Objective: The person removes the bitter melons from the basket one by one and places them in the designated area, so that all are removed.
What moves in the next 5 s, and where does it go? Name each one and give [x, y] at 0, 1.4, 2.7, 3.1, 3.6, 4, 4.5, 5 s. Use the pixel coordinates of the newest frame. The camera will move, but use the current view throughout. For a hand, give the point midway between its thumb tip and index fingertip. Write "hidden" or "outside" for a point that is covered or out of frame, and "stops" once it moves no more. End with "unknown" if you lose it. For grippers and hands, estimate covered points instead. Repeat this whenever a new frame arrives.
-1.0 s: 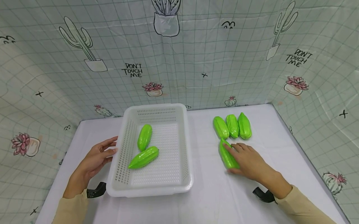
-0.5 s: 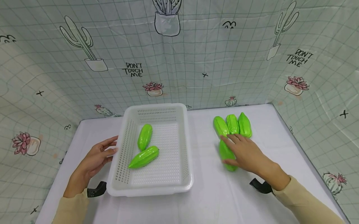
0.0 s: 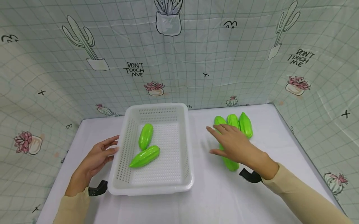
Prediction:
green bitter melon: [145, 157] [145, 157] [145, 157] [144, 157] [144, 157] [141, 162] [139, 166] [139, 168]
right hand: [210, 139] [171, 138] [155, 147] [152, 150] [153, 155] [149, 158] [147, 160] [142, 167]

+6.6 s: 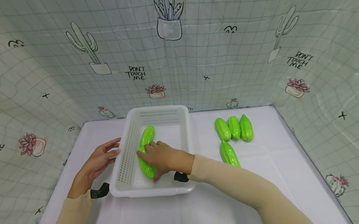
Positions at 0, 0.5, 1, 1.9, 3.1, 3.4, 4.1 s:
green bitter melon: [146, 165] [160, 154] [174, 146] [198, 145] [232, 149] [236, 150] [244, 150]
right hand: [147, 166] [160, 156] [175, 150] [199, 147] [232, 150] [236, 151] [243, 152]

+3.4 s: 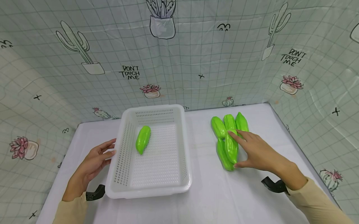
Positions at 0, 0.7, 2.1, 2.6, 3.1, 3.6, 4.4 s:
green bitter melon: [232, 147] [240, 148] [241, 153] [238, 154] stops
right hand: [232, 149] [239, 150] [240, 157] [238, 156] [237, 155] [237, 152] [219, 140]

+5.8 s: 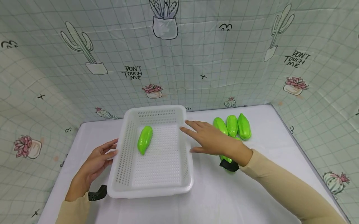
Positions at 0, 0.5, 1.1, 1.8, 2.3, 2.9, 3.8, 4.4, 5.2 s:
right hand: [187, 140] [176, 141] [164, 140] [152, 138] [147, 139] [145, 140] [145, 141] [146, 143] [147, 143]

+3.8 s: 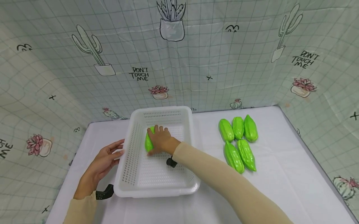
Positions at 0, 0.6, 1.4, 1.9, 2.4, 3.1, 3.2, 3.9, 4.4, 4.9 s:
green bitter melon: [150, 140] [151, 143] [153, 141] [162, 140] [173, 138] [189, 136] [192, 135] [216, 136] [230, 141] [242, 143]
right hand: [150, 141] [152, 144] [153, 143] [161, 142] unknown

